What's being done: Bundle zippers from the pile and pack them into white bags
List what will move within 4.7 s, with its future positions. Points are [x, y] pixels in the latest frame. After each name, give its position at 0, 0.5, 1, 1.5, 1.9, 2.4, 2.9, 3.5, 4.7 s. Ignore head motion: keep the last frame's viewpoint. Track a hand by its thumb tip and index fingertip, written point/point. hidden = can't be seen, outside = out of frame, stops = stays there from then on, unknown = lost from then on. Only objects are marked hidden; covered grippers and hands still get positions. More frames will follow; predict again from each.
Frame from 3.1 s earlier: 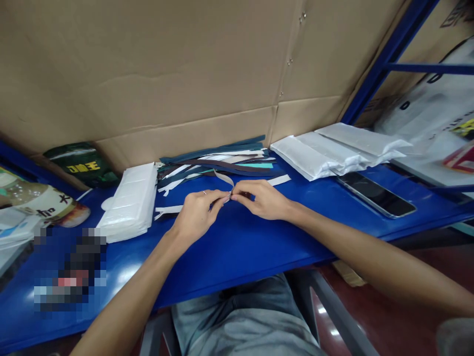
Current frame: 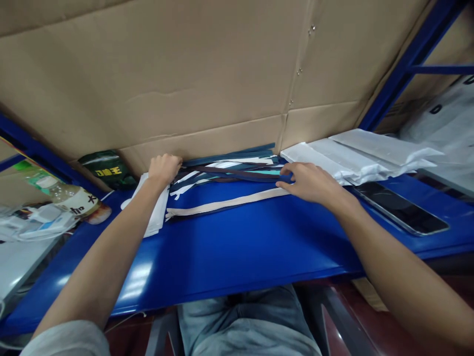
dark teal zipper: [226, 158] [226, 158] [226, 158] [227, 159] [233, 168] [241, 196] [241, 199] [231, 180] [236, 201]
left hand: [181, 164]/[180, 166] [185, 169]/[183, 166] [180, 166]/[184, 164] [184, 173]/[183, 170] [189, 173]/[192, 170] [240, 207]/[237, 191] [237, 198]/[235, 198] [200, 183]/[202, 182] [227, 205]/[227, 209]
right hand: [279, 183]/[283, 176] [275, 185]/[279, 182] [275, 186]/[279, 184] [274, 187]/[278, 184] [266, 185]/[264, 178] [247, 201]/[238, 198] [240, 207]/[253, 210] [265, 183]/[264, 185] [249, 198]/[243, 195]

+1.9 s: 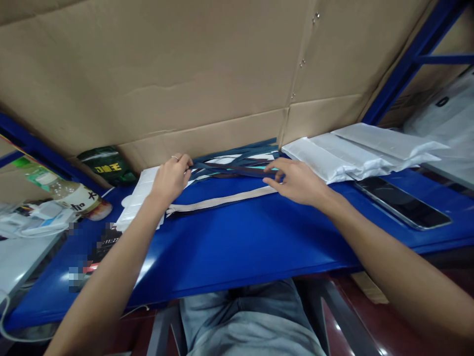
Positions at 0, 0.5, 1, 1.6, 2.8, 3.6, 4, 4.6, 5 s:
dark teal zipper: [233, 163] [241, 191] [241, 194] [231, 176] [237, 197] [230, 196] stops
dark teal zipper: hidden hidden hidden hidden hidden hidden [216, 155] [219, 157] [218, 168]
left hand: [188, 169]/[192, 166] [241, 202]/[237, 186] [237, 194]/[235, 194] [200, 178]/[202, 178] [228, 201]/[227, 205] [171, 210]/[167, 215] [165, 180]/[162, 185] [173, 175]/[174, 176] [189, 175]/[187, 174]
right hand: [267, 180]/[264, 173] [247, 197]/[238, 193] [240, 203]/[253, 205] [265, 179]/[265, 181] [249, 194]/[243, 190] [290, 179]/[295, 173] [283, 173]/[289, 160] [276, 177]/[278, 166] [263, 180]/[264, 175]

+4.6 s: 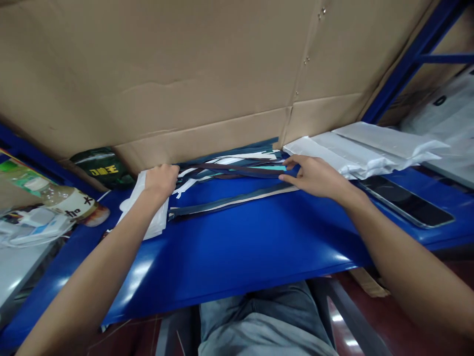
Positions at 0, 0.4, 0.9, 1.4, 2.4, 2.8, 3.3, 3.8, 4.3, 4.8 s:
dark teal zipper: [222, 157] [223, 169] [227, 192] [224, 201] [226, 166] [231, 178] [227, 187] [223, 177] [234, 184] [236, 199]
left hand: [174, 177]/[175, 177] [192, 177]/[189, 176] [226, 202]/[226, 192] [224, 193]/[222, 207] [162, 173]/[157, 182] [212, 192]/[208, 193] [225, 204]/[227, 208] [185, 187]/[183, 191] [171, 204]/[162, 212] [178, 214]/[167, 220]
right hand: [281, 177]/[283, 166] [269, 180]/[270, 175] [231, 202]/[225, 191] [228, 207]/[229, 211] [291, 154]/[290, 156] [252, 183]/[249, 182] [237, 205]/[228, 210] [258, 177]/[255, 184] [301, 163]/[301, 164] [299, 175]/[298, 174]

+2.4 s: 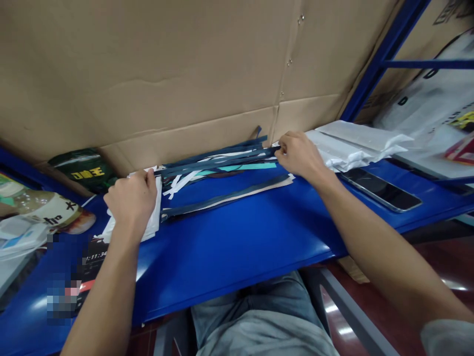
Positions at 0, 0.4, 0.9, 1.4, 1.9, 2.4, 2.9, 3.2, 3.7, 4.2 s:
dark teal zipper: [218, 163] [224, 175] [221, 183] [216, 174] [228, 181] [230, 196] stops
dark brown zipper: hidden hidden hidden hidden [222, 165] [222, 165] [222, 165] [222, 165] [205, 164] [223, 174]
left hand: [153, 172]/[148, 182] [206, 189]/[202, 190] [219, 200]/[222, 205] [178, 186]/[176, 190] [163, 204]/[155, 213] [171, 213]/[160, 221] [166, 188]/[162, 190] [171, 184]/[168, 179] [144, 168]/[136, 171] [213, 181]/[214, 186]
right hand: [281, 150]/[279, 152] [245, 178]/[242, 178] [232, 199]/[223, 205] [250, 172]/[248, 179] [290, 158]/[290, 159] [289, 170]/[288, 169] [280, 160]/[288, 160] [275, 163]/[285, 161] [271, 167]/[280, 163] [243, 184]/[241, 186]

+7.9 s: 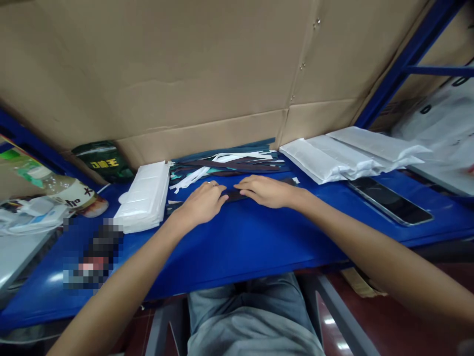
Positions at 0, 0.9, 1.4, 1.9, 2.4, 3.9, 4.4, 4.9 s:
bundle of zippers: [233, 196] [234, 198] [237, 178] [227, 153] [228, 166] [223, 188] [279, 211] [292, 219]
white bag: [145, 196] [145, 196] [145, 196] [145, 196] [145, 196] [144, 197] [204, 190] [220, 209]
left hand: [227, 197]/[229, 192] [231, 202]/[230, 201] [238, 184]/[225, 191] [222, 122]/[240, 125] [226, 111]/[239, 126] [142, 210]/[141, 205] [239, 198]/[238, 202] [249, 238]/[251, 195]
right hand: [241, 197]/[236, 198] [242, 199]/[241, 199] [242, 184]/[234, 173] [236, 163]/[231, 176] [227, 165]/[215, 178] [233, 204]/[247, 212] [295, 228]/[310, 239] [304, 228]/[320, 231]

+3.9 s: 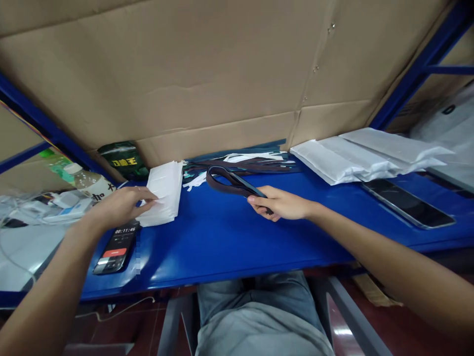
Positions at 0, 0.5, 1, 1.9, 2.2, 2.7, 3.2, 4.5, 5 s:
bundle of zippers: [237, 184] [291, 208] [304, 216] [285, 211] [266, 216] [268, 208] hidden hidden hidden
white bag: [162, 192] [219, 186] [233, 205] [231, 209] [226, 209] [225, 210] [228, 210] [269, 181] [367, 130]
left hand: [162, 202]/[160, 198] [252, 194]/[251, 199] [261, 233]/[263, 193] [265, 224]/[259, 202] [264, 224]/[263, 203] [269, 228]/[262, 203] [252, 205]/[237, 189] [267, 193]/[272, 175] [223, 183]/[222, 185]
right hand: [248, 199]/[260, 207] [307, 224]/[323, 236] [317, 225]/[333, 229] [298, 219]/[303, 222] [268, 220]/[272, 226] [266, 216]/[260, 218] [277, 200]/[275, 199] [289, 175]/[283, 171] [357, 100]/[366, 111]

